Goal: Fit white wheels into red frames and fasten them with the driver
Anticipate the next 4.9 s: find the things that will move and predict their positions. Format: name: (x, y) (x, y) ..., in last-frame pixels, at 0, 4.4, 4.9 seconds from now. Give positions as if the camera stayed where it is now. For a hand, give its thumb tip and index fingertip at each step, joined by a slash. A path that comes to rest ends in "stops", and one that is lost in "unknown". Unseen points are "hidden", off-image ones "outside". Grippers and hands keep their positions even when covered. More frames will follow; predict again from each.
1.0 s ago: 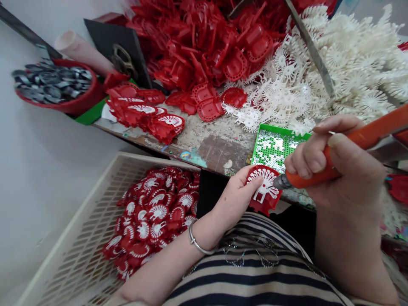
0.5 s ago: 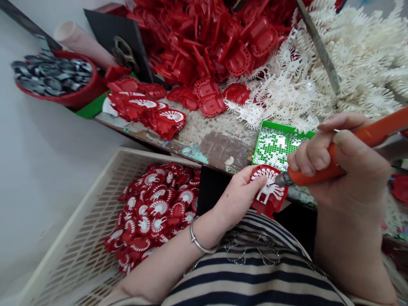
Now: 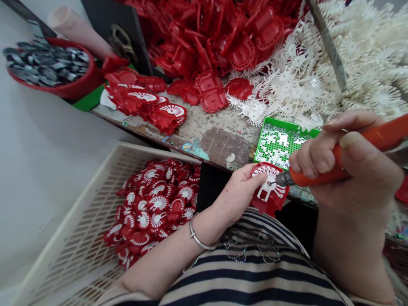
red frame with white wheel: (170, 115) (166, 114) (185, 139)
left hand: (274, 173)/(273, 173) (170, 122)/(168, 122) (236, 148)/(240, 149)

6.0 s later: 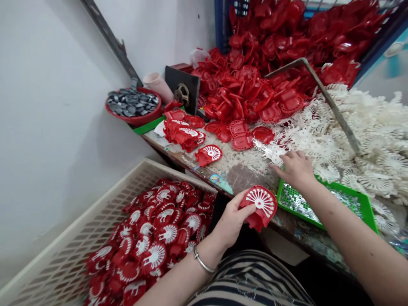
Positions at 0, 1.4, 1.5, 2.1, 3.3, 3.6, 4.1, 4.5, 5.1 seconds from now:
red frame with white wheel: (259, 207) (271, 211) (271, 211) (277, 214) (277, 220) (280, 225) (286, 228) (285, 226) (293, 232)
left hand: (257, 204)/(255, 189) (273, 203)/(267, 194) (272, 203)/(267, 194) (276, 202)/(275, 198) (278, 212)/(273, 202) (284, 215)/(277, 203) (293, 220)/(284, 210) (292, 219)/(283, 207) (298, 224)/(291, 214)
right hand: (273, 164)/(279, 162) (290, 216)/(275, 206) (283, 219)/(277, 202) (273, 221)/(282, 201) (300, 233)/(314, 208) unknown

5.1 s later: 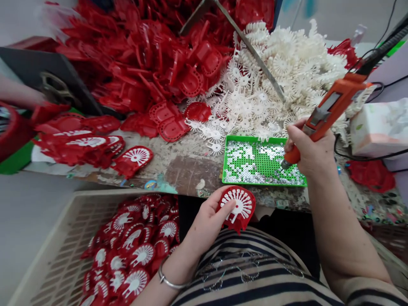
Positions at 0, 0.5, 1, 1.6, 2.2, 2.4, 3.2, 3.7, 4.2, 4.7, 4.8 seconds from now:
orange electric driver: (328, 110) (326, 110) (347, 94) (335, 91) (303, 106) (297, 107) (287, 106) (286, 107) (300, 95) (319, 90) (322, 89)
red frame with white wheel: (237, 207) (244, 210) (271, 199) (252, 197) (242, 219) (242, 220) (238, 215) (239, 219) (244, 209) (256, 190) (254, 190)
left hand: (238, 199)/(237, 188) (245, 202)/(245, 193) (270, 194)/(276, 182) (255, 187)/(257, 177) (243, 210)/(248, 199) (244, 210)/(247, 202) (240, 208)/(244, 198) (239, 211)/(245, 202) (244, 202)/(250, 190) (256, 183)/(263, 172) (255, 183)/(262, 174)
right hand: (286, 126)/(294, 128) (286, 125)/(293, 127) (297, 103)/(308, 111) (281, 108)/(291, 113) (260, 124)/(267, 125) (254, 123)/(263, 125) (249, 123)/(257, 125) (249, 122)/(258, 124) (257, 107)/(267, 113) (272, 94)/(283, 99) (273, 92)/(284, 98)

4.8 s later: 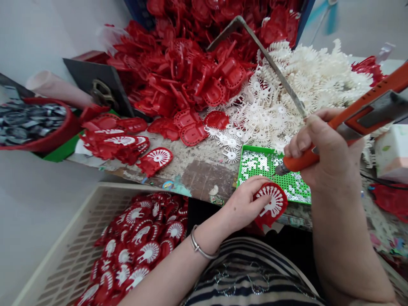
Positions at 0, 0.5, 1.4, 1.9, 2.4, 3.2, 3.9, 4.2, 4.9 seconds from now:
orange electric driver: (358, 119) (355, 115) (362, 125) (364, 133) (360, 139) (361, 173) (362, 202) (357, 211) (319, 217)
red frame with white wheel: (270, 204) (270, 203) (275, 211) (273, 211) (270, 211) (263, 212) (263, 218) (264, 221) (261, 233)
left hand: (271, 197)/(279, 188) (270, 195)/(278, 187) (275, 203)/(284, 193) (273, 205)/(283, 196) (271, 206)/(280, 196) (264, 201)/(265, 192) (267, 207)/(267, 199) (266, 208)/(268, 200) (264, 219)/(266, 218)
right hand: (305, 117)/(315, 122) (299, 116)/(311, 123) (307, 119)/(319, 127) (309, 125)/(321, 131) (301, 131)/(313, 136) (315, 156)/(331, 160) (309, 177)/(328, 183) (308, 184)/(327, 190) (278, 198)/(293, 200)

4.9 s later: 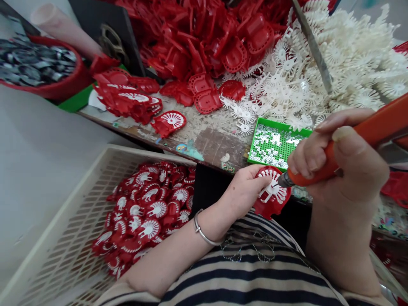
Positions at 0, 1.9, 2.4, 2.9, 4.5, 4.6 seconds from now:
orange electric driver: (363, 138) hidden hidden hidden outside outside
red frame with white wheel: (272, 190) (177, 197) hidden hidden hidden hidden
red plastic frame: (208, 101) (208, 101) (208, 101) (208, 101) (225, 162) (227, 164)
left hand: (276, 179)/(277, 179) (176, 191)/(181, 183) (165, 166)/(164, 158) (193, 148)/(198, 145) (215, 146)/(220, 146) (216, 147)/(223, 151)

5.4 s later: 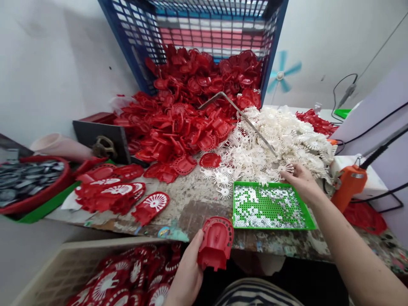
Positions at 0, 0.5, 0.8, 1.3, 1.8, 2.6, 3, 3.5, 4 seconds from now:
red plastic frame: (215, 243) (228, 236) (227, 244) (223, 238) (215, 238) (151, 209) (151, 209) (146, 213) (146, 213)
white spoked wheel: (288, 169) (248, 216) (228, 232) (221, 227) (214, 232) (151, 204) stops
red plastic frame: (210, 161) (210, 161) (210, 161) (210, 161) (210, 161) (210, 161) (207, 159) (197, 188) (205, 211)
left hand: (204, 229)/(212, 228) (210, 223)/(226, 223) (210, 224)/(228, 224) (213, 227)/(220, 222) (207, 235)/(208, 220) (139, 202)/(141, 194) (141, 201)/(138, 196) (200, 195)/(191, 180) (200, 211)/(197, 202)
right hand: (277, 169)/(284, 168) (240, 218)/(239, 203) (226, 227)/(216, 223) (218, 229)/(213, 213) (207, 235)/(209, 224) (210, 185)/(211, 184) (206, 164)/(210, 159) (204, 194)/(201, 188) (268, 133)/(267, 138)

